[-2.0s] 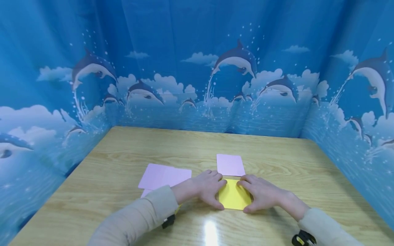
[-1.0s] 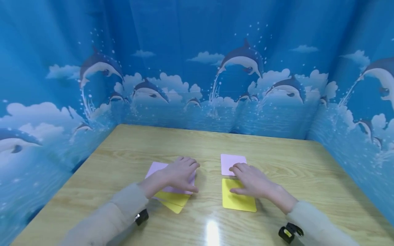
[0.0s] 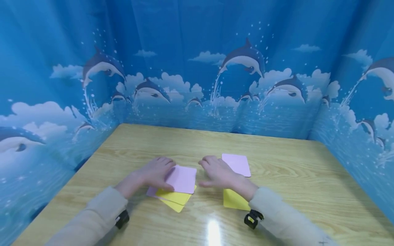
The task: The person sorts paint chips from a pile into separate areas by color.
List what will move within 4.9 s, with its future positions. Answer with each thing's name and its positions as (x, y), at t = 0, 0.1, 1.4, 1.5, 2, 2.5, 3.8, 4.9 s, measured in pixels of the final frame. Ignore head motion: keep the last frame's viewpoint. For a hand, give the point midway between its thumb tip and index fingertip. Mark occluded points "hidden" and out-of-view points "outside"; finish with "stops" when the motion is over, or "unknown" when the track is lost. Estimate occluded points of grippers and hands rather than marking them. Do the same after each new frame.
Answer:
pink square paint chip: (181, 179) (181, 179) (179, 179) (179, 179) (179, 178) (192, 173) (226, 162) (236, 161)
left hand: (174, 177) (174, 177) (175, 179) (175, 179) (176, 179) (185, 175) (217, 165) (228, 165)
right hand: (199, 174) (197, 174) (185, 182) (184, 181) (186, 181) (197, 176) (229, 165) (238, 164)

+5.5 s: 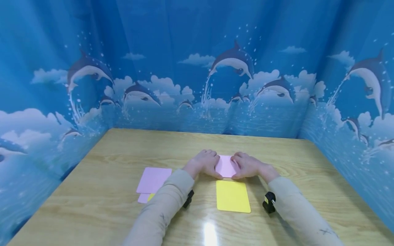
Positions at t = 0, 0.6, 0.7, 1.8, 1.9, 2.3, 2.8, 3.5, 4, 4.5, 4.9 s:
left hand: (220, 168) (220, 166) (218, 165) (183, 168) (180, 169) (168, 171) (155, 177) (149, 181) (151, 181) stops
right hand: (231, 168) (230, 165) (229, 164) (206, 165) (203, 166) (190, 168) (173, 173) (158, 181) stops

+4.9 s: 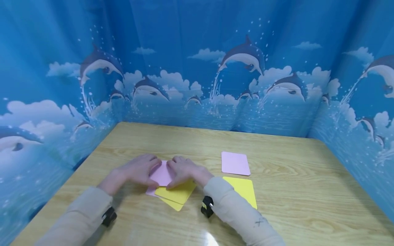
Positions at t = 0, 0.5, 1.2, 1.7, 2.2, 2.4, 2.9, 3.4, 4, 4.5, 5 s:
pink square paint chip: (162, 174) (177, 168) (200, 165) (218, 162) (229, 160) (232, 160) (238, 162) (240, 163) stops
left hand: (161, 174) (172, 169) (192, 167) (207, 164) (217, 163) (221, 162) (227, 163) (229, 165) (230, 166) (220, 158) (200, 158)
right hand: (166, 175) (181, 170) (204, 168) (222, 166) (230, 163) (232, 162) (237, 163) (237, 165) (237, 165) (237, 160) (222, 163)

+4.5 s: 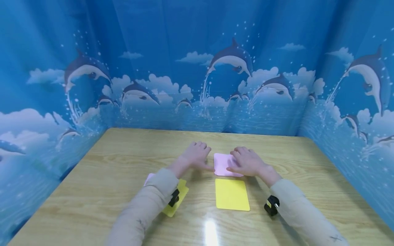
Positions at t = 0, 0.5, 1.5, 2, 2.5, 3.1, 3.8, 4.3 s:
yellow square paint chip: (181, 186) (181, 186) (181, 186) (166, 192) (166, 194) (170, 187) (198, 185) (217, 187)
left hand: (211, 160) (192, 161) (165, 184) (163, 193) (162, 194) (166, 188) (188, 186) (207, 189)
right hand: (229, 161) (214, 165) (174, 190) (172, 197) (172, 196) (177, 190) (204, 187) (222, 189)

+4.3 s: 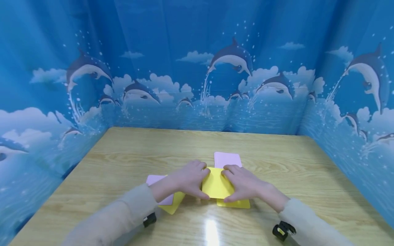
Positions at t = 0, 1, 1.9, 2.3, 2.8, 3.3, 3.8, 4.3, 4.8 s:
yellow square paint chip: (217, 183) (230, 192) stops
pink square paint chip: (158, 182) (158, 182) (158, 182) (158, 182) (158, 182) (158, 182) (158, 182) (155, 192) (157, 192)
left hand: (208, 187) (221, 196) (216, 186) (198, 179) (178, 176) (161, 182) (156, 188) (153, 192) (154, 191)
right hand: (222, 187) (236, 195) (231, 187) (220, 178) (200, 173) (181, 180) (166, 191) (165, 193) (164, 195)

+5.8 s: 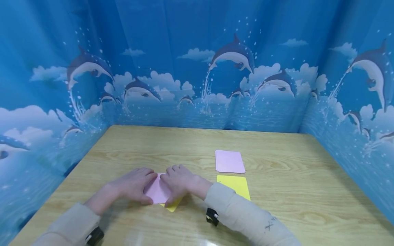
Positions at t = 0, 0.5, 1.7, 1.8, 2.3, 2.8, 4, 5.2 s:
pink square paint chip: (158, 189) (158, 185) (195, 171) (198, 170) (213, 166) (226, 162) (229, 161) (222, 161)
left hand: (155, 188) (156, 186) (186, 177) (190, 176) (204, 171) (218, 166) (224, 163) (204, 158)
right hand: (164, 193) (165, 189) (201, 175) (204, 175) (218, 170) (230, 166) (233, 164) (220, 157)

